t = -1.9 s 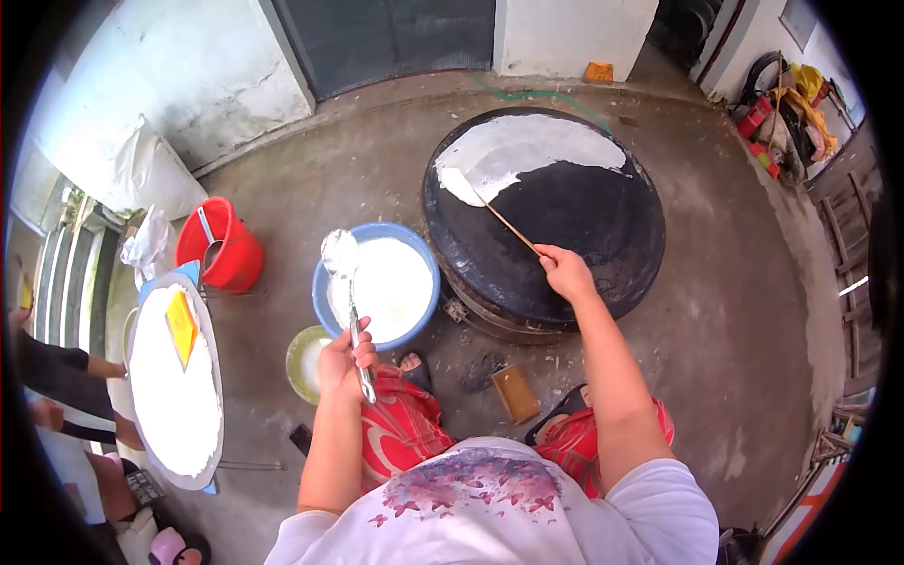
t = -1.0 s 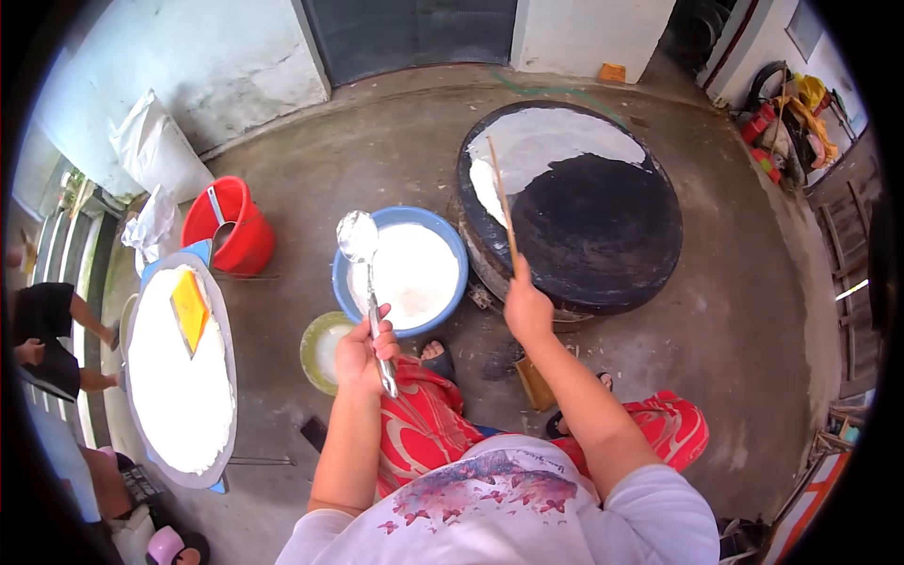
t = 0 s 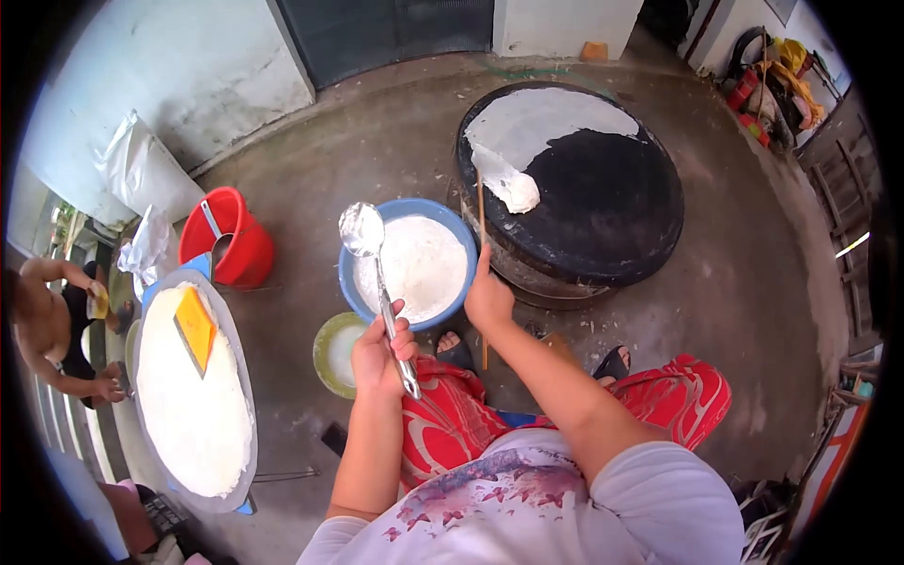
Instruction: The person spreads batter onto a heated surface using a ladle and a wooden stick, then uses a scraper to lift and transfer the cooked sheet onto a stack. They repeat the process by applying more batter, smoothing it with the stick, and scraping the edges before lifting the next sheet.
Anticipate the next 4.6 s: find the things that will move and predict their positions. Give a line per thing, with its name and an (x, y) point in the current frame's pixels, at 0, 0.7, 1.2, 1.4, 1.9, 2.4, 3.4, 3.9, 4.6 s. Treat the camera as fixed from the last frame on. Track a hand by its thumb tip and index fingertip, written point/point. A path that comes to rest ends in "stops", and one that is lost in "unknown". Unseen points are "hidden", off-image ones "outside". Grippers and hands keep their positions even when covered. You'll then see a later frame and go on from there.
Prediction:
metal ladle: (384, 297) (385, 297) (396, 293) (397, 291) (404, 289) (417, 283) (435, 267) (446, 262) (462, 253)
flat wooden spreading stick: (484, 251) (518, 285) (569, 283) (566, 294) (611, 289) (655, 286) (680, 243) (675, 239) (680, 170)
left hand: (380, 315)/(399, 303) (381, 315)/(400, 304) (390, 307)/(408, 299) (390, 307)/(410, 298) (400, 304)/(417, 295) (410, 297)/(429, 288) (430, 281)/(447, 273) (440, 277)/(458, 269) (456, 268)/(471, 260)
right hand: (480, 285)/(495, 244) (516, 322)/(536, 280) (560, 319)/(580, 279) (568, 335)/(584, 292) (609, 327)/(618, 290) (652, 312)/(655, 286) (686, 265)/(688, 244) (694, 260)/(688, 241) (692, 192)/(684, 175)

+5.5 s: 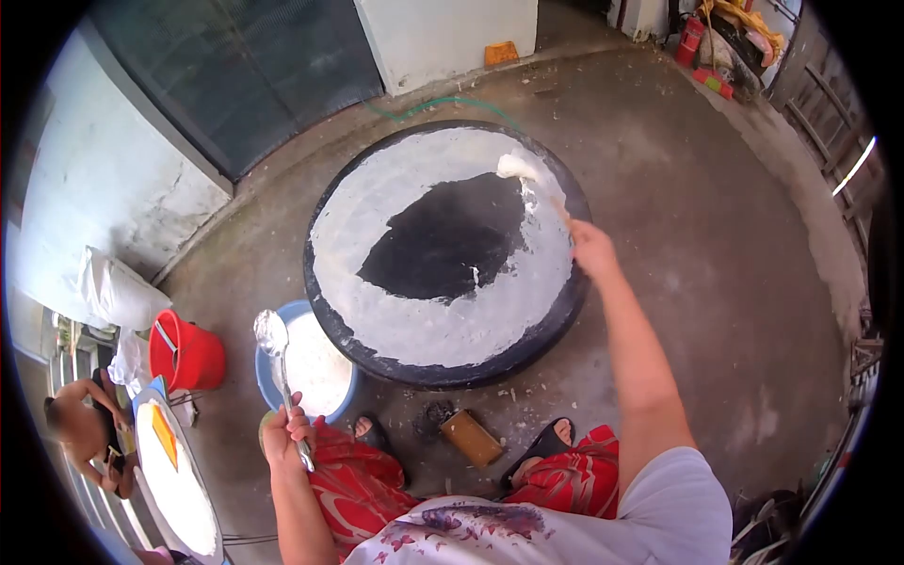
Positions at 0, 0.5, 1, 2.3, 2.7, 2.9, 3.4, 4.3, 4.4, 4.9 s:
metal ladle: (285, 388) (276, 401) (274, 410) stops
flat wooden spreading stick: (565, 216) (527, 244) (485, 245) (394, 349) (417, 346) (482, 305) (475, 320) (562, 292) (518, 300) (474, 329)
left hand: (280, 404)/(296, 395) (273, 416)/(285, 408) (271, 424)/(285, 415) (267, 427)/(280, 418) unknown
right hand: (576, 233)/(571, 223) (540, 255)/(537, 246) (487, 256)/(486, 244) (427, 370)/(407, 350) (446, 368)/(432, 343) (487, 335)/(482, 306) (494, 344)/(495, 318) (564, 307)/(561, 295) (536, 316)/(533, 302) (491, 345)/(486, 329)

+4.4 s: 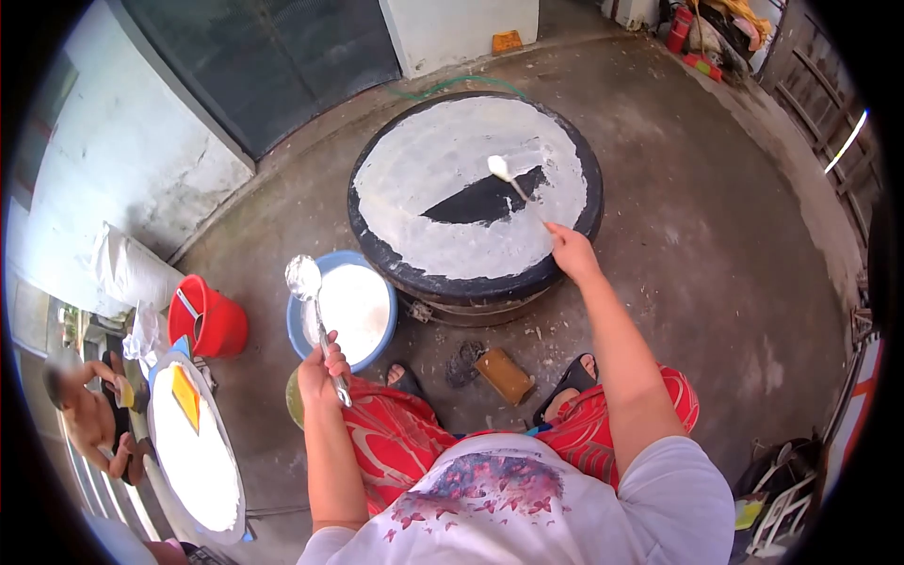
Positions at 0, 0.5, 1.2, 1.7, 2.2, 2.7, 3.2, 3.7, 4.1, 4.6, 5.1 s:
metal ladle: (322, 331) (328, 325) (333, 320) (331, 319) (330, 321) (324, 321) (326, 318) (341, 308) (384, 295) (430, 274) (417, 263)
flat wooden spreading stick: (545, 222) (514, 239) (485, 271) (499, 280) (568, 246) (581, 235) (600, 243) (535, 268) (512, 280) (494, 282) (489, 270)
left hand: (318, 343)/(331, 334) (316, 345)/(330, 336) (314, 346)/(329, 338) (316, 346)/(331, 338) (319, 346)/(333, 338) (319, 344)/(334, 336) (324, 341)/(339, 334) (335, 342)/(352, 336) (373, 343)/(388, 340) (426, 314)/(436, 314) (398, 306)/(416, 301)
right hand: (562, 234)/(557, 224) (529, 250)/(524, 240) (504, 293)/(493, 269) (518, 305)/(508, 282) (576, 281)/(573, 254) (594, 251)/(589, 242) (603, 261)/(601, 250) (558, 287)/(554, 273) (537, 308)/(531, 294) (511, 315)/(507, 298) (515, 305)/(514, 285)

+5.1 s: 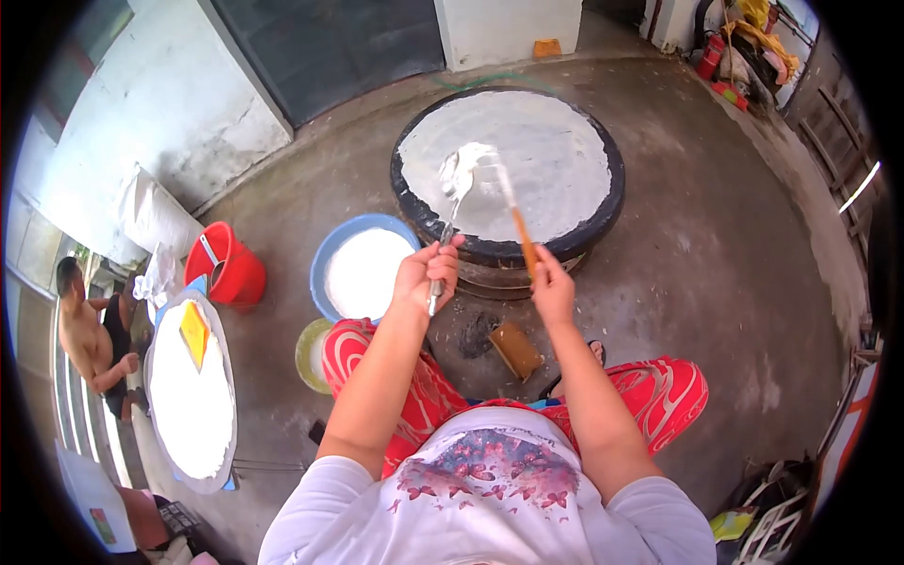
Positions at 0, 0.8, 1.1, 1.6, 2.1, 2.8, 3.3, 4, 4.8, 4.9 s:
metal ladle: (448, 230) (348, 307) (361, 293) stops
flat wooden spreading stick: (521, 230) (523, 282) (613, 254) (593, 231) (556, 193) (557, 189) (570, 189) (593, 202) (577, 209) (574, 210)
left hand: (438, 245)/(456, 242) (340, 307)/(351, 308) (326, 307)/(334, 307) (378, 215)/(386, 210) (405, 210)/(414, 210) (408, 206)/(418, 207) stops
right hand: (541, 265)/(542, 247) (533, 310)/(530, 276) (610, 291)/(620, 250) (595, 276)/(600, 255) (567, 226)/(568, 211) (570, 210)/(567, 202) (577, 211)/(576, 201) (602, 228)/(600, 218) (590, 241)/(587, 230) (581, 245)/(582, 229)

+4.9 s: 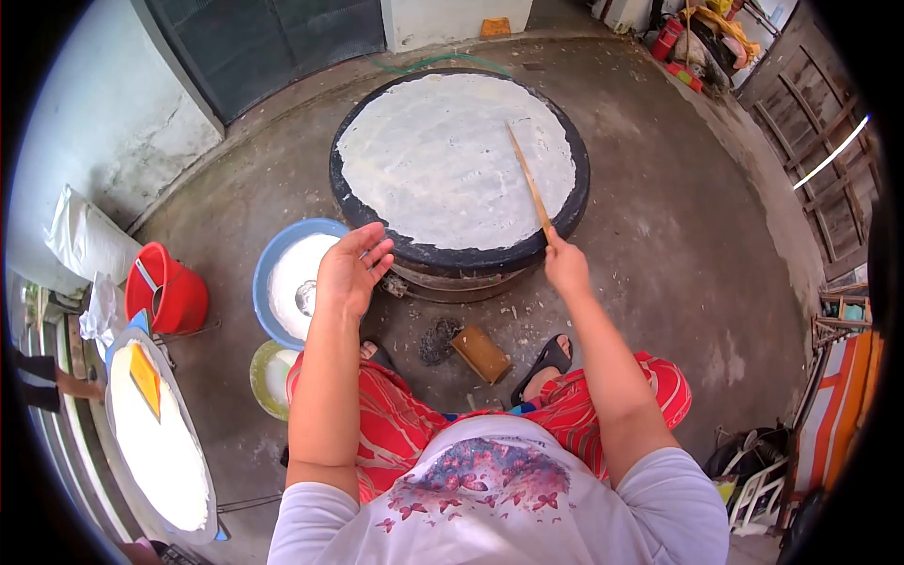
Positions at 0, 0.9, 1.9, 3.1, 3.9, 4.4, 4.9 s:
flat wooden spreading stick: (541, 209) (564, 216) (321, 319) (262, 366) (314, 291) (315, 284) (315, 284)
green plastic brush: hidden hidden (312, 416) (294, 388) (294, 401) (306, 410) (306, 410)
left hand: (367, 230)/(376, 226) (368, 237)/(380, 233) (273, 366)/(260, 362) (308, 412)/(313, 412) (308, 420)/(292, 419) unknown
right hand: (550, 247)/(550, 229) (577, 244)/(576, 231) (448, 327)/(429, 298) (312, 346)/(297, 350) (383, 320)/(380, 297) unknown

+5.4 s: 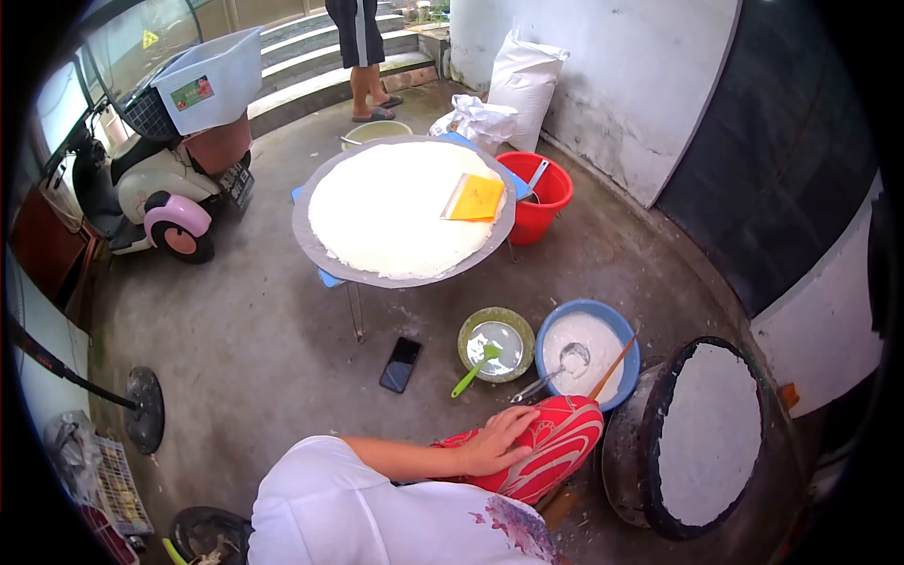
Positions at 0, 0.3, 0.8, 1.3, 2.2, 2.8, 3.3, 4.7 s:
yellow scraper with metal edge: (475, 199) (475, 199) (475, 199) (475, 199) (475, 199) (475, 199) (479, 196) (631, 444)
left hand: (528, 449)/(536, 412) (532, 457)/(544, 419) (531, 457)/(544, 419) (531, 458)/(544, 419) (527, 455)/(545, 417) (535, 378)/(546, 359) (486, 216)/(482, 218) (629, 449)/(652, 447)

